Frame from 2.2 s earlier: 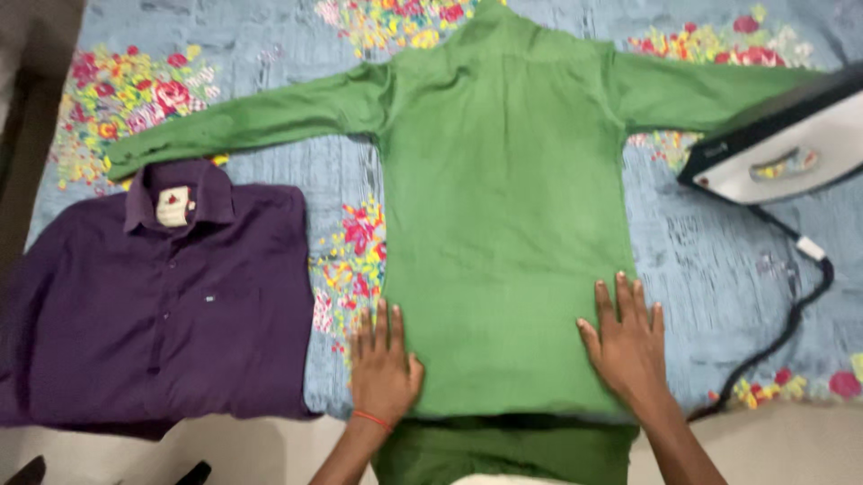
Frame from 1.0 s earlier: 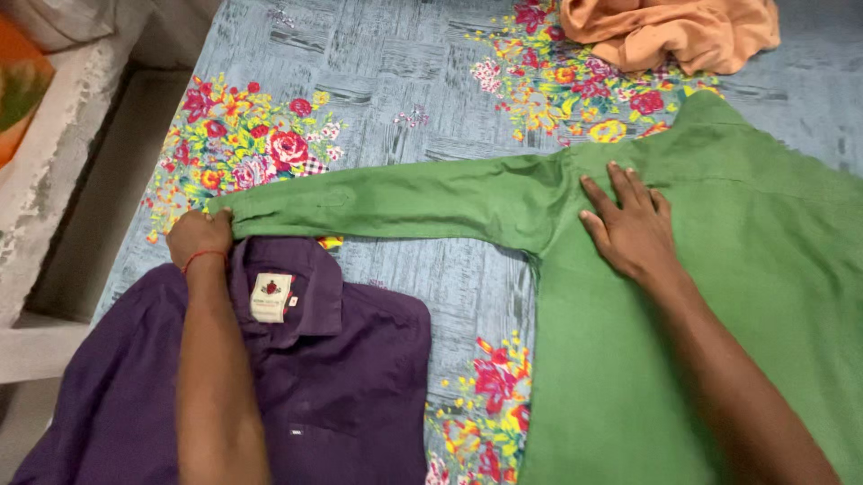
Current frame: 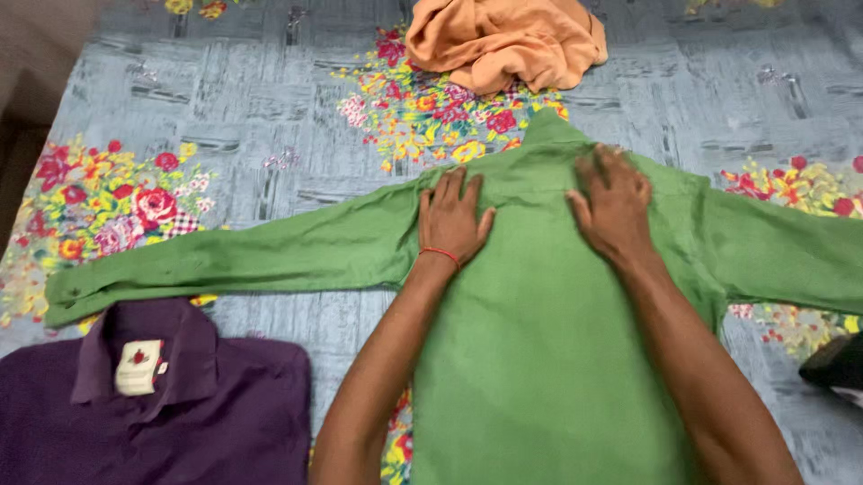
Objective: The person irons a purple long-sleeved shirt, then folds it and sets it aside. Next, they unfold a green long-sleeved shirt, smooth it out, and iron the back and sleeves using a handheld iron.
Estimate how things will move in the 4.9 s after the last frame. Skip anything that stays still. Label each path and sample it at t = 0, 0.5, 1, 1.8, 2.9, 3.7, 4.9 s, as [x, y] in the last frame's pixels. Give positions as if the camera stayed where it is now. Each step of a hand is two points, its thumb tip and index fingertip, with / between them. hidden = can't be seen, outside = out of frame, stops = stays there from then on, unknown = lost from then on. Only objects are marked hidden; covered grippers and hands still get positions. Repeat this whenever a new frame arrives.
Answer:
green long-sleeved shirt: [553, 323] [570, 299] [558, 316] [546, 342] stops
white and black iron: [839, 369] [839, 369] [839, 369] [839, 369] [839, 369] [839, 369] [719, 250]
left hand: [493, 211]/[475, 176] [531, 129]/[515, 117] [544, 229]/[525, 182] [415, 186]/[393, 145] [444, 384]/[427, 332] outside [679, 256]/[681, 226]
right hand: [570, 197]/[583, 161] [573, 115]/[585, 99] [633, 219]/[647, 182] [609, 180]/[631, 146] [660, 386]/[691, 343] outside [758, 261]/[794, 179]

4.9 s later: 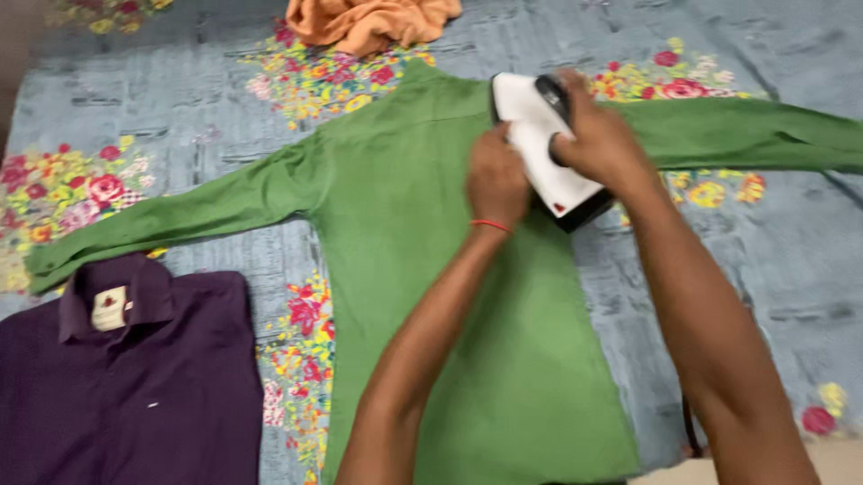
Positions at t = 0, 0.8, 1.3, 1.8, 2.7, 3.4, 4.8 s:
white and black iron: [550, 145] [478, 152] [513, 148] [459, 162] [401, 148] [394, 163] [358, 205]
left hand: [512, 149]/[511, 128] [420, 161]/[407, 120] [415, 157]/[401, 116] [397, 156]/[383, 115] [273, 184]/[259, 166] [137, 231]/[101, 218] [340, 231]/[313, 196]
right hand: [561, 140]/[568, 77] [489, 126]/[465, 91] [528, 126]/[505, 85] [471, 143]/[440, 104] [405, 126]/[373, 88] [393, 144]/[366, 109] [356, 183]/[319, 156]

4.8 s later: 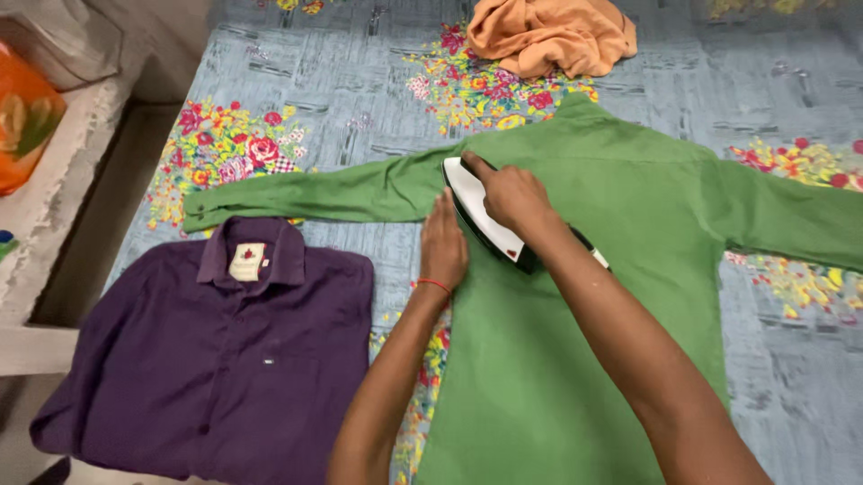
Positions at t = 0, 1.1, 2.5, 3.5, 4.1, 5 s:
white and black iron: [492, 212] [674, 240] [662, 308] [537, 280] [531, 313] [728, 323]
left hand: [459, 231]/[443, 192] [535, 259]/[523, 214] [511, 287]/[495, 242] [489, 292]/[477, 247] [496, 297]/[488, 258] [510, 306]/[495, 266]
right hand: [497, 190]/[466, 155] [697, 216]/[680, 170] [682, 299]/[654, 239] [549, 268]/[515, 218] [537, 289]/[514, 240] [752, 306]/[750, 244]

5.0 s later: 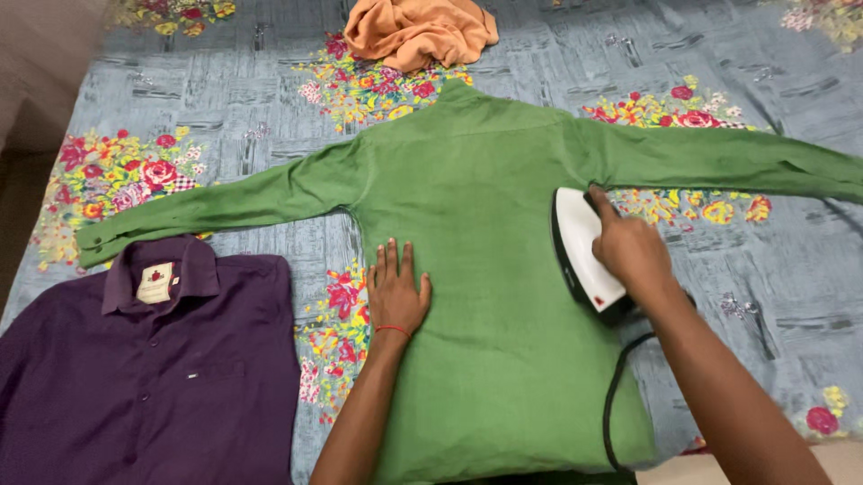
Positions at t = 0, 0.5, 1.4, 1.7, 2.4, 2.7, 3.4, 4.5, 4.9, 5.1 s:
white and black iron: [593, 253] [593, 306] [533, 308] [502, 357] [459, 353] [459, 349] [475, 351] [591, 350] [581, 365] [560, 401]
left hand: [424, 276]/[405, 242] [422, 277]/[404, 244] [398, 313]/[377, 278] [392, 335]/[365, 299] [413, 341]/[398, 298] [418, 335]/[401, 294] [415, 340]/[395, 300] [507, 339]/[479, 293] [470, 362]/[446, 317] [450, 377]/[424, 332]
right hand: [606, 235]/[596, 187] [606, 295]/[586, 241] [542, 299]/[511, 249] [512, 343]/[470, 297] [464, 330]/[426, 288] [462, 330]/[427, 288] [481, 328]/[445, 282] [606, 337]/[588, 280] [594, 351]/[565, 295] [571, 382]/[537, 324]

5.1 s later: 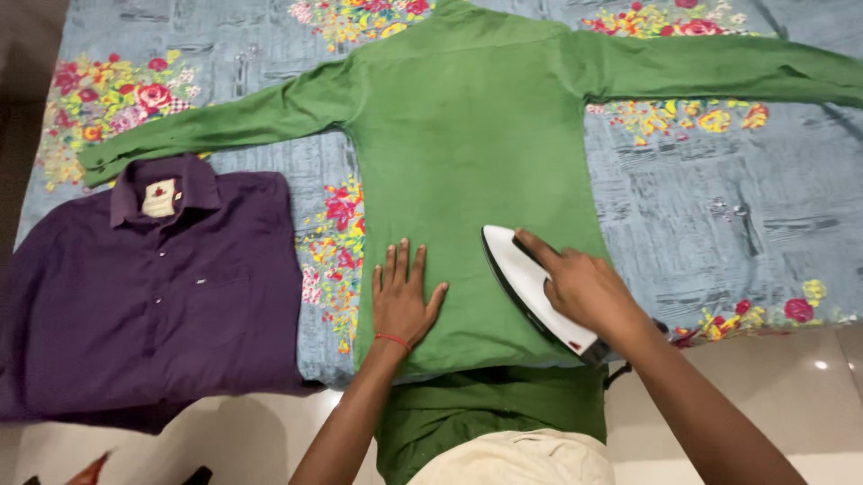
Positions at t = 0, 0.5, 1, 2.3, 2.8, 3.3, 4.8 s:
white and black iron: [543, 292] [510, 282] [503, 272] [472, 318] [491, 280] [522, 255] [486, 93]
left hand: [443, 284]/[418, 244] [411, 290]/[385, 253] [406, 294]/[382, 259] [398, 277]/[376, 247] [444, 267]/[425, 226] [456, 265]/[439, 225] [443, 96]/[430, 59]
right hand: [554, 275]/[522, 224] [522, 270]/[492, 220] [501, 257]/[471, 207] [482, 303]/[445, 255] [498, 259]/[465, 211] [539, 234]/[512, 190] [492, 72]/[480, 31]

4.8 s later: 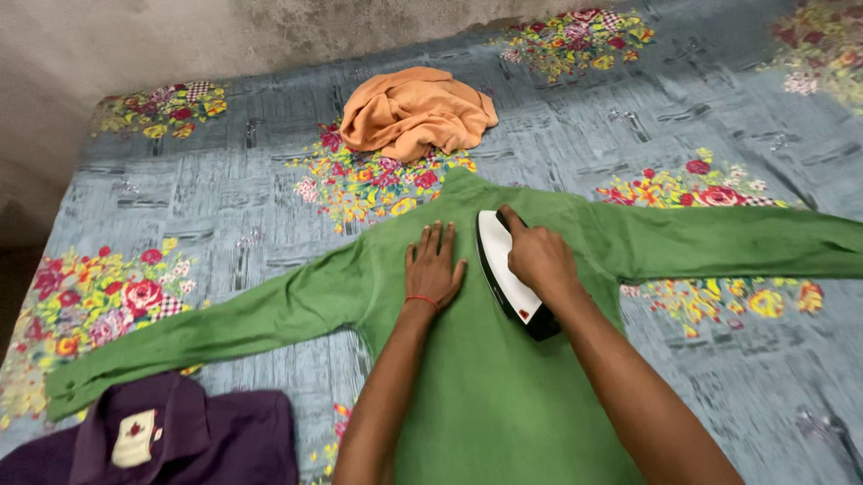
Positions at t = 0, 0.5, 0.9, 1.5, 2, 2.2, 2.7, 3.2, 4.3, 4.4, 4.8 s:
white and black iron: [515, 271] [511, 247] [468, 256] [439, 282] [466, 265] [464, 240] [519, 236] [608, 256] [596, 330] [598, 353] [575, 312]
left hand: [463, 263]/[447, 225] [465, 252]/[451, 212] [409, 280]/[396, 248] [395, 268]/[379, 242] [393, 277]/[373, 244] [397, 274]/[377, 241] [459, 283]/[451, 243] [479, 271]/[461, 234] [509, 328]/[491, 287] [506, 338]/[487, 296] [503, 326]/[482, 285]
right hand: [521, 250]/[505, 207] [520, 230]/[500, 188] [474, 241]/[448, 199] [441, 261]/[412, 223] [470, 239]/[442, 205] [469, 213]/[443, 184] [528, 213]/[504, 179] [622, 238]/[598, 191] [612, 317]/[585, 264] [614, 333]/[583, 278] [585, 293]/[556, 244]

